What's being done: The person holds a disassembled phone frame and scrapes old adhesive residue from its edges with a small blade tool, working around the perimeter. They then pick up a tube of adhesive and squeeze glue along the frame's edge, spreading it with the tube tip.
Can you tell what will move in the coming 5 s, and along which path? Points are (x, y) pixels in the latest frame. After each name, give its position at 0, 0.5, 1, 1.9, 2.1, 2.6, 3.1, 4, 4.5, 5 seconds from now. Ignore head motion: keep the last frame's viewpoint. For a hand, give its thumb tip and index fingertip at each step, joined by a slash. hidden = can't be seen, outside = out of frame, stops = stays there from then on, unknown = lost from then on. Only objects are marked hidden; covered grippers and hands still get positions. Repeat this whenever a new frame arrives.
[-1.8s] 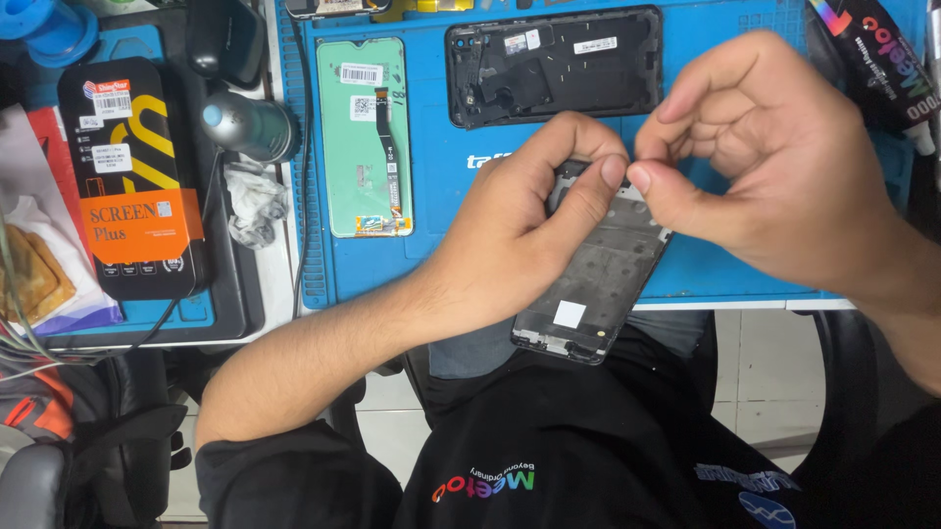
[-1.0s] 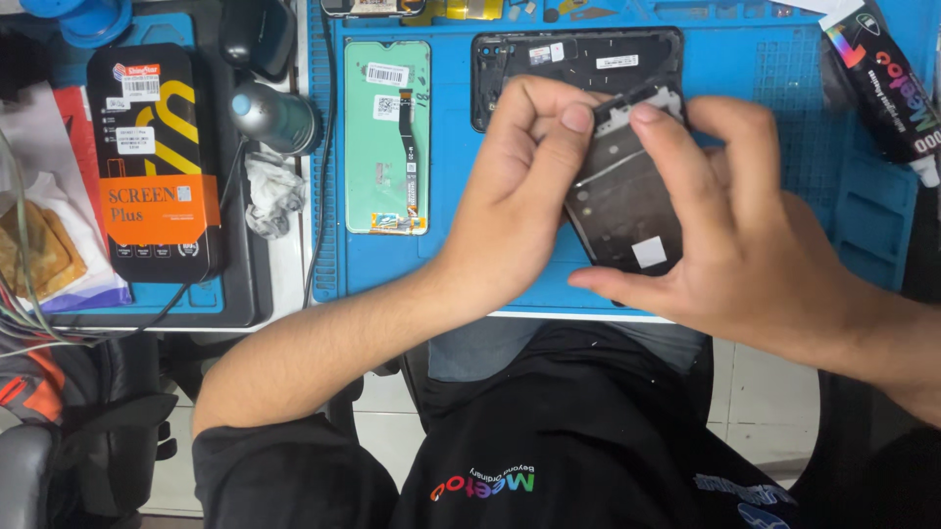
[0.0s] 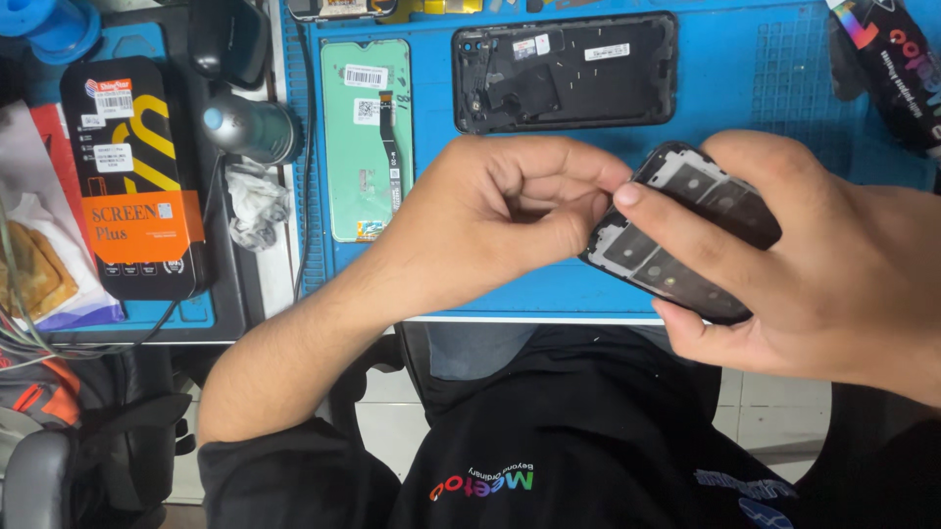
phone mid-frame chassis: (688, 235) (689, 240) (686, 238) (683, 241) (681, 238) (672, 207) (612, 376) (597, 377) (599, 356) (593, 363)
left hand: (588, 217)/(629, 186) (589, 234)/(622, 200) (586, 227)/(623, 191) (584, 226)/(622, 199) (586, 221)/(624, 194) (614, 186)/(633, 130) (583, 333)/(621, 292) (574, 328)/(606, 286) (582, 306)/(611, 270) (586, 313)/(615, 282)
right hand: (677, 299)/(632, 200) (671, 299)/(625, 208) (673, 301)/(634, 209) (672, 303)/(637, 203) (671, 299)/(641, 193) (653, 273)/(722, 107) (698, 264)/(671, 260) (658, 278)/(649, 278) (651, 274)/(653, 264) (645, 297)/(657, 277)

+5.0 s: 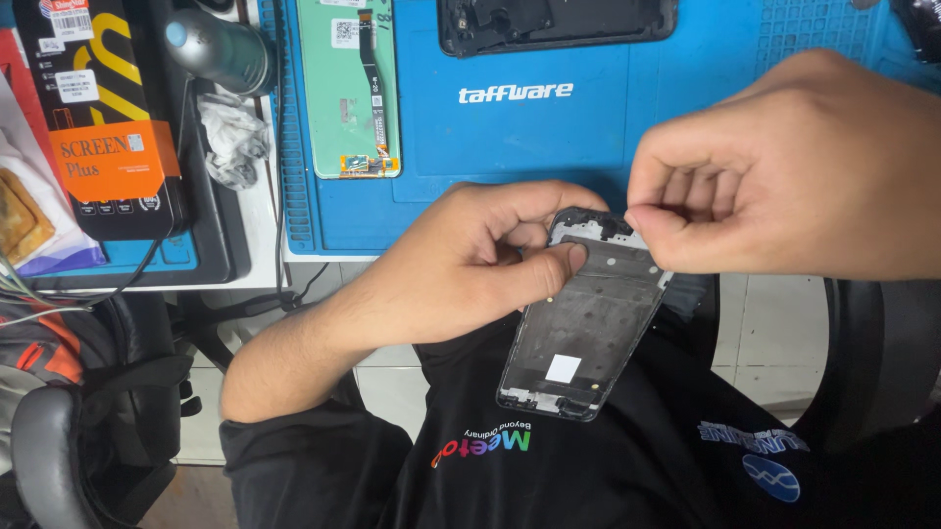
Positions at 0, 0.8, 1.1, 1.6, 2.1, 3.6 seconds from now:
right hand: (643, 247)/(656, 226) (658, 237)/(647, 231) (655, 246)/(649, 234) (652, 262)/(650, 240) (651, 257)/(647, 239) (654, 252)/(663, 247)

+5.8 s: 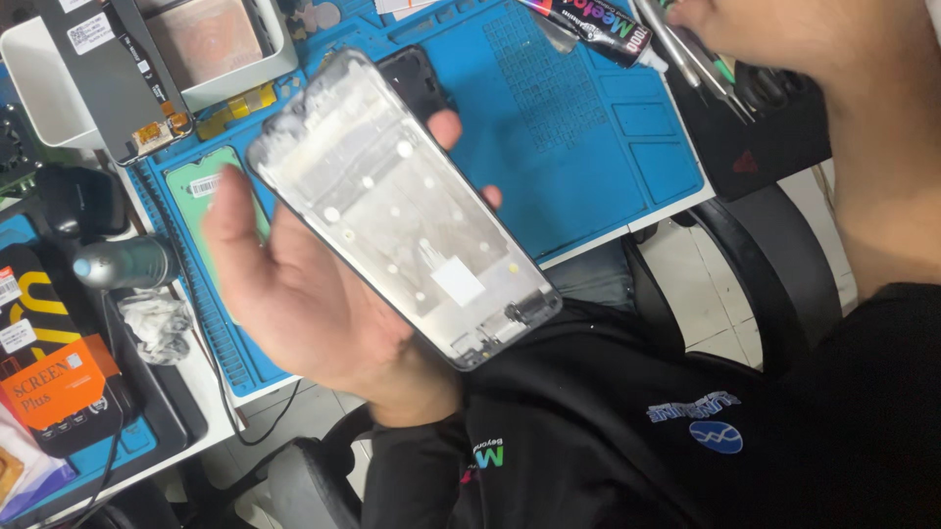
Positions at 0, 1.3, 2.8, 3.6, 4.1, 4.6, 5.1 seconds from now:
phone mid-frame chassis: (404, 213) (469, 279) stops
slim metal blade tool: hidden (530, 99) (618, 188) (609, 194) (586, 192) (582, 195) (574, 185)
left hand: (229, 186)/(347, 104) (442, 240)/(433, 198) (458, 240)/(449, 207) (464, 244)/(455, 206) stops
right hand: (669, 20)/(687, 12) (547, 104)/(516, 50) (625, 194)/(569, 198) (621, 187)/(562, 197) (609, 211)/(560, 203) (606, 212)/(552, 204) (591, 227)/(540, 202)

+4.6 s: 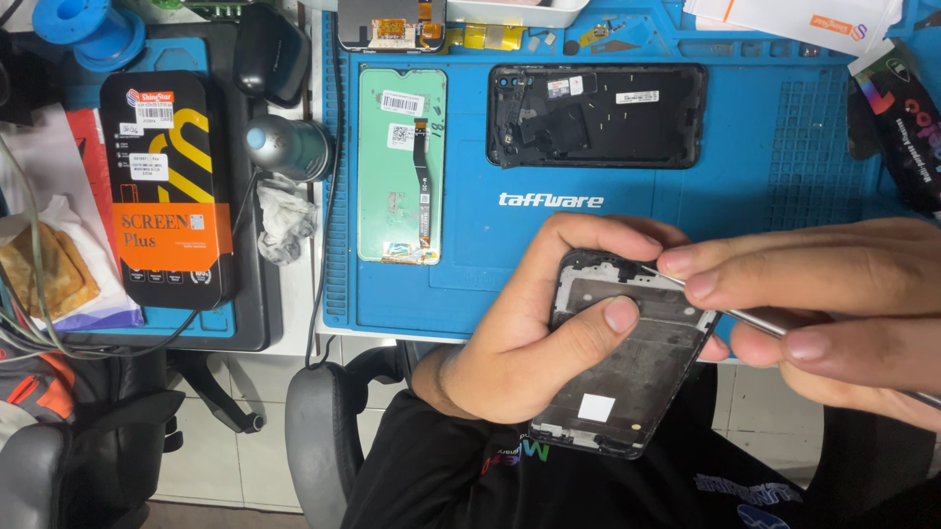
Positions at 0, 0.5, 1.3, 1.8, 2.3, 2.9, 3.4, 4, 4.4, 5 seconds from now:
phone mid-frame chassis: (619, 351) (618, 350) (620, 345) (621, 343) (619, 348) (624, 317) (623, 312) stops
slim metal blade tool: (784, 332) (787, 321) (797, 281) (799, 261) (798, 297) (808, 193) (811, 198) (783, 296) (769, 278) (794, 347)
left hand: (624, 310)/(633, 264) (620, 312)/(637, 262) (620, 298)/(634, 255) (620, 295)/(633, 252) (621, 295)/(634, 260) (622, 258)/(617, 224) (642, 272)/(637, 271) (643, 266)/(639, 268) (651, 274)/(646, 271) (636, 261)/(630, 259)
right hand: (785, 353)/(759, 333) (756, 355)/(764, 337) (782, 303)/(783, 283) (806, 293)/(796, 262) (821, 305)/(821, 324) (840, 205)/(836, 169) (810, 204)/(798, 176) (711, 267)/(705, 233) (681, 270)/(674, 231) (671, 275)/(670, 234)

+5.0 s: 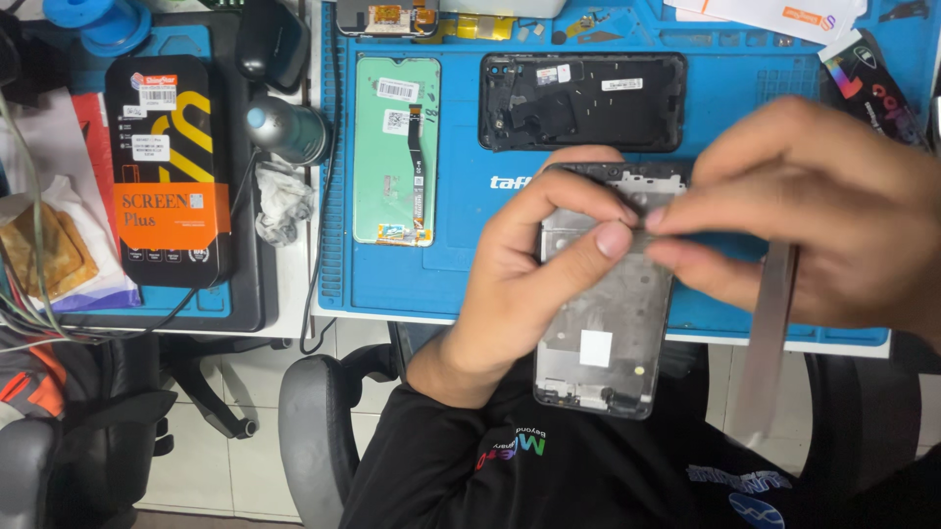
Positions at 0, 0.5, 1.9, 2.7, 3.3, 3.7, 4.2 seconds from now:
phone mid-frame chassis: (606, 288) (611, 291) (609, 285) (622, 297) stops
slim metal blade tool: (773, 316) (720, 336) (729, 323) (742, 287) (752, 289) (732, 293) (741, 289)
left hand: (623, 241)/(617, 238) (628, 241)/(622, 243) (626, 240)/(621, 241) (629, 254)/(610, 211) stops
right hand: (656, 253)/(654, 211) (667, 265)/(640, 222) (679, 239)/(666, 220) (666, 231)/(661, 210) (661, 236)/(656, 214) (653, 243)/(656, 211) (659, 247)/(652, 216)

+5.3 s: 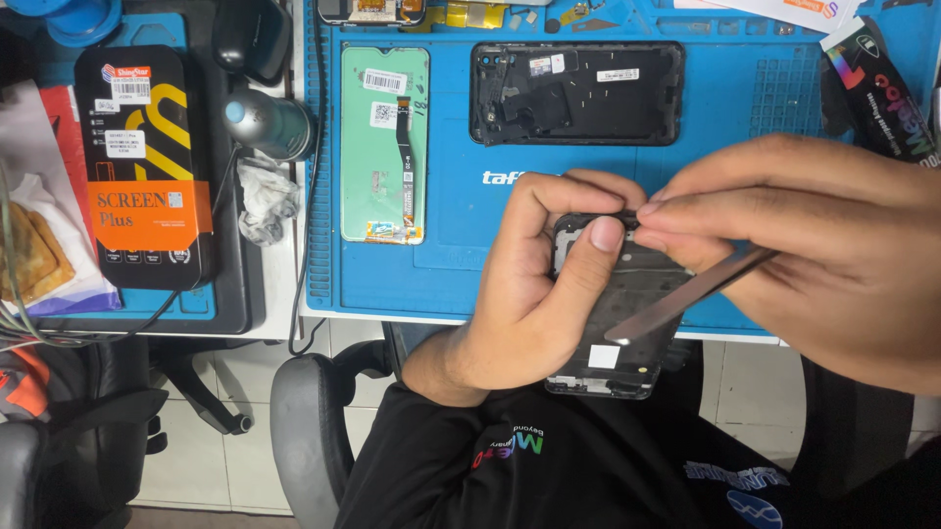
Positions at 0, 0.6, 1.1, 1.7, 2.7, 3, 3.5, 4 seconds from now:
slim metal blade tool: (713, 279) (729, 258) (722, 215) (814, 218) (789, 283) (787, 285) (783, 293) (786, 304)
right hand: (657, 245)/(647, 213) (660, 236)/(642, 197) (660, 230)/(651, 212) (889, 234)/(816, 225) (728, 256)/(741, 245) (730, 260)/(741, 242) (730, 285)/(731, 258) (758, 281)/(718, 254)

